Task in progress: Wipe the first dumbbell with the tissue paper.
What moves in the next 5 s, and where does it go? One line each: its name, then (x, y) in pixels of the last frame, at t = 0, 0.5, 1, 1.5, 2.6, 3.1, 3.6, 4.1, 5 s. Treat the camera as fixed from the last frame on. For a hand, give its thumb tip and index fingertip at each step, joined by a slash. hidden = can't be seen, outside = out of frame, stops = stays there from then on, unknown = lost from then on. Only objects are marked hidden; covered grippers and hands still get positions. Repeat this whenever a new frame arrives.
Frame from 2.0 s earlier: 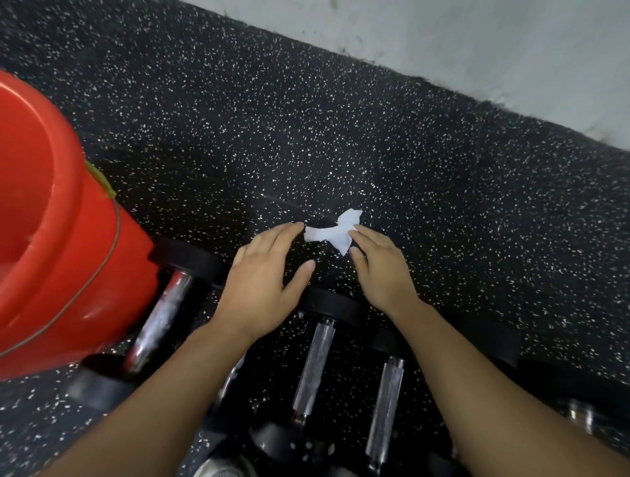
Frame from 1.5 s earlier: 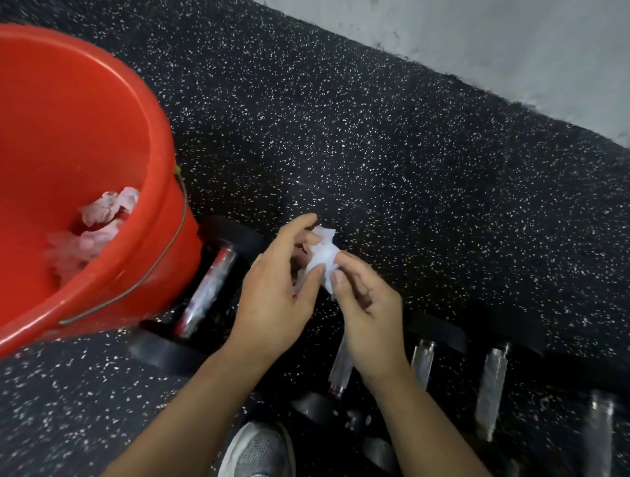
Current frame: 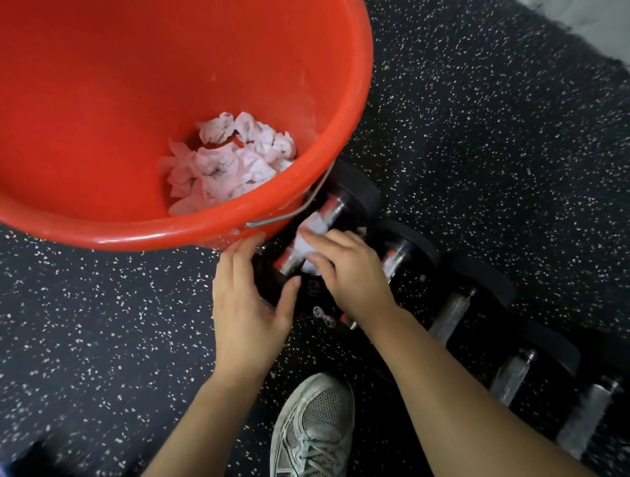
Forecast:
white tissue paper: (311, 236) (324, 223) (313, 238) (295, 253) (310, 233) (288, 258) (293, 253) (289, 263) (381, 250)
left hand: (293, 278)/(259, 238) (293, 281)/(257, 239) (292, 287)/(256, 243) (291, 286)/(256, 243) (285, 283)/(251, 246) (285, 284)/(253, 247) (285, 284)/(253, 248) (286, 285)/(252, 247) (361, 330)/(319, 269)
right hand: (313, 253)/(304, 229) (327, 232)/(314, 205) (316, 234)/(305, 215) (303, 262)/(280, 241) (321, 230)/(305, 208) (304, 254)/(284, 237) (306, 248)/(285, 230) (301, 257)/(279, 239) (396, 248)/(384, 228)

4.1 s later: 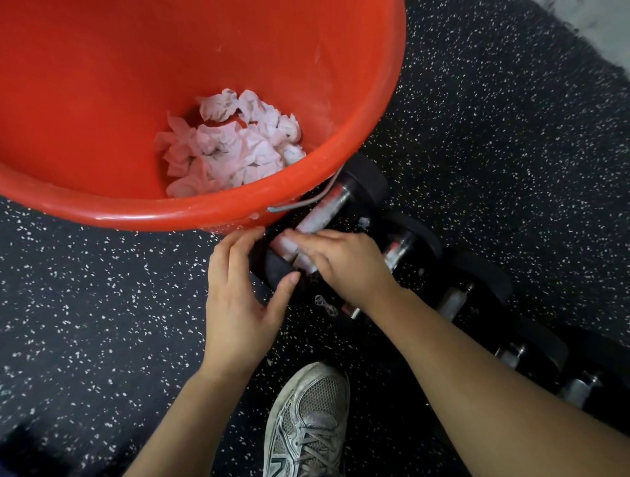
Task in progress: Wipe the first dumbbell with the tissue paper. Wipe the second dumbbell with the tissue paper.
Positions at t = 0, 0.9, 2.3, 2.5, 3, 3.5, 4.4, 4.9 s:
white tissue paper: (293, 251) (389, 243) (362, 291) (379, 266) (376, 271) (367, 282) (358, 297) (371, 278)
left hand: (291, 273)/(258, 233) (367, 321)/(326, 259) (356, 321)/(319, 265) (358, 324)/(319, 263) (361, 325)/(317, 263) (358, 317)/(317, 265) stops
right hand: (306, 245)/(285, 226) (405, 241)/(393, 220) (382, 284)/(362, 265) (399, 260)/(381, 241) (399, 265)/(382, 245) (388, 275)/(369, 256) (377, 291)/(359, 272) (392, 269)/(372, 251)

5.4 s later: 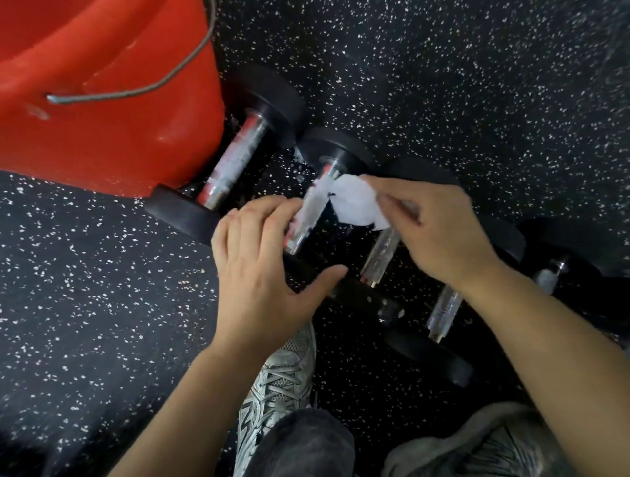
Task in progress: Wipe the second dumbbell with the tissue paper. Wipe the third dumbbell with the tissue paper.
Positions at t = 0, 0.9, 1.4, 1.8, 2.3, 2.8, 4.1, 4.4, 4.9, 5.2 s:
white tissue paper: (356, 202) (390, 246) (375, 265) (404, 249) (401, 246) (414, 218) (411, 213) (389, 269) (390, 240) (382, 255)
left hand: (339, 259)/(290, 205) (392, 295)/(348, 228) (388, 295)/(347, 228) stops
right hand: (382, 196)/(365, 173) (398, 252)/(382, 232) (383, 277)/(366, 253) (420, 240)/(404, 237) (396, 251)/(395, 220) (411, 224)/(408, 195) (415, 222)/(411, 199) (392, 284)/(376, 264) (393, 244)/(385, 227) (392, 253)/(378, 236)

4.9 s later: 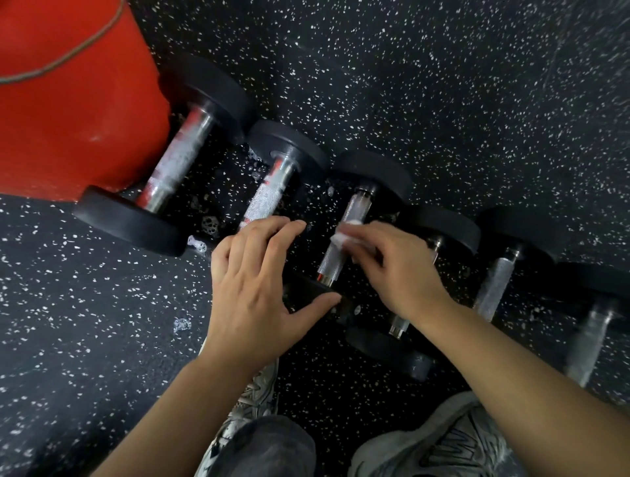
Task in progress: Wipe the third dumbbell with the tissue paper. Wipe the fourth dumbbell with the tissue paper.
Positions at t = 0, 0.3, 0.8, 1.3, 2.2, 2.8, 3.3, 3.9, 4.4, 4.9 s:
white tissue paper: (345, 236) (336, 252) (353, 259) (460, 271) (427, 263) (416, 280) (442, 284) (424, 282) (431, 267) (433, 268)
left hand: (337, 291)/(296, 226) (336, 291)/(296, 224) (354, 304)/(319, 224) (411, 354)/(391, 266) (430, 361)/(386, 266) (430, 361)/(385, 265) (427, 360)/(384, 266) (426, 359)/(384, 266) (426, 362)/(384, 265) (431, 375)/(387, 269)
right hand: (347, 240)/(339, 223) (345, 249)/(332, 232) (356, 266)/(346, 248) (462, 278)/(458, 255) (427, 261)/(420, 245) (418, 271)/(414, 251) (433, 297)/(424, 284) (419, 291)/(425, 285) (439, 281)/(428, 257) (443, 279)/(439, 249)

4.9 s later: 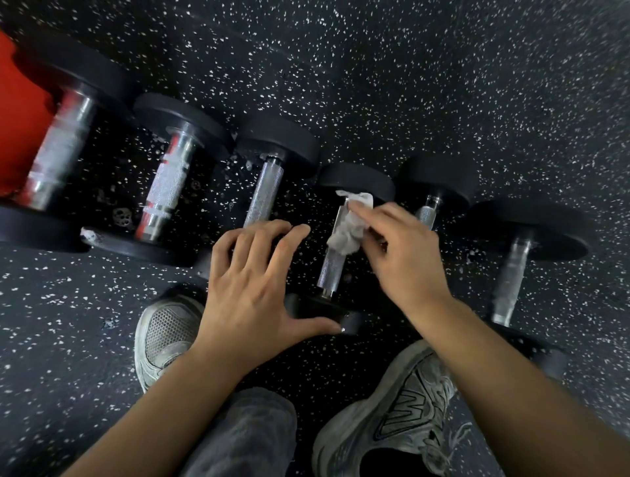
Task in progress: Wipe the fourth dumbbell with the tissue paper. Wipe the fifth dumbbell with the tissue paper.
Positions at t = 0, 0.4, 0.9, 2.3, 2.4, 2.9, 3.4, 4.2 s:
white tissue paper: (349, 224) (334, 260) (340, 239) (374, 220) (409, 211) (426, 218) (428, 225) (427, 225)
left hand: (346, 325)/(298, 230) (335, 346)/(305, 236) (334, 334)/(296, 235) (376, 325)/(327, 217) (395, 311)/(346, 204) (425, 316)/(399, 251) (423, 322)/(395, 281) (434, 315)/(401, 278)
right hand: (361, 233)/(352, 204) (348, 275)/(329, 251) (350, 253)/(335, 233) (394, 240)/(383, 220) (429, 227)/(420, 208) (435, 234)/(426, 216) (444, 239)/(431, 223) (431, 238)/(420, 223)

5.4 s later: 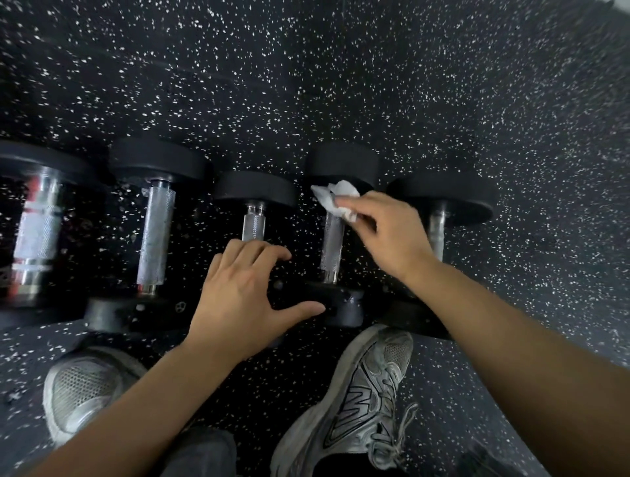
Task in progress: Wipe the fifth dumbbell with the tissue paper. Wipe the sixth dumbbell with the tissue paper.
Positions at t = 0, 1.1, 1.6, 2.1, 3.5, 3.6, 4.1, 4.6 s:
white tissue paper: (337, 200) (394, 215) (442, 225) (441, 267) (467, 261) (466, 287) (484, 290) (490, 283)
large black dumbbell with chrome handle: (435, 248) (435, 248) (435, 248) (445, 255) (481, 263) (483, 261) (492, 264) (505, 266)
left hand: (321, 303)/(286, 259) (369, 298)/(344, 246) (444, 340)/(418, 286) (451, 329)/(420, 273) (488, 329)/(446, 282) (485, 328)/(446, 281) (498, 319)/(461, 274) (514, 326)/(470, 277)
right hand: (349, 215)/(335, 197) (409, 226)/(393, 212) (456, 240)/(442, 223) (458, 280)/(442, 268) (478, 277)/(461, 265) (483, 299)/(466, 291) (499, 299)/(483, 291) (507, 293)/(491, 283)

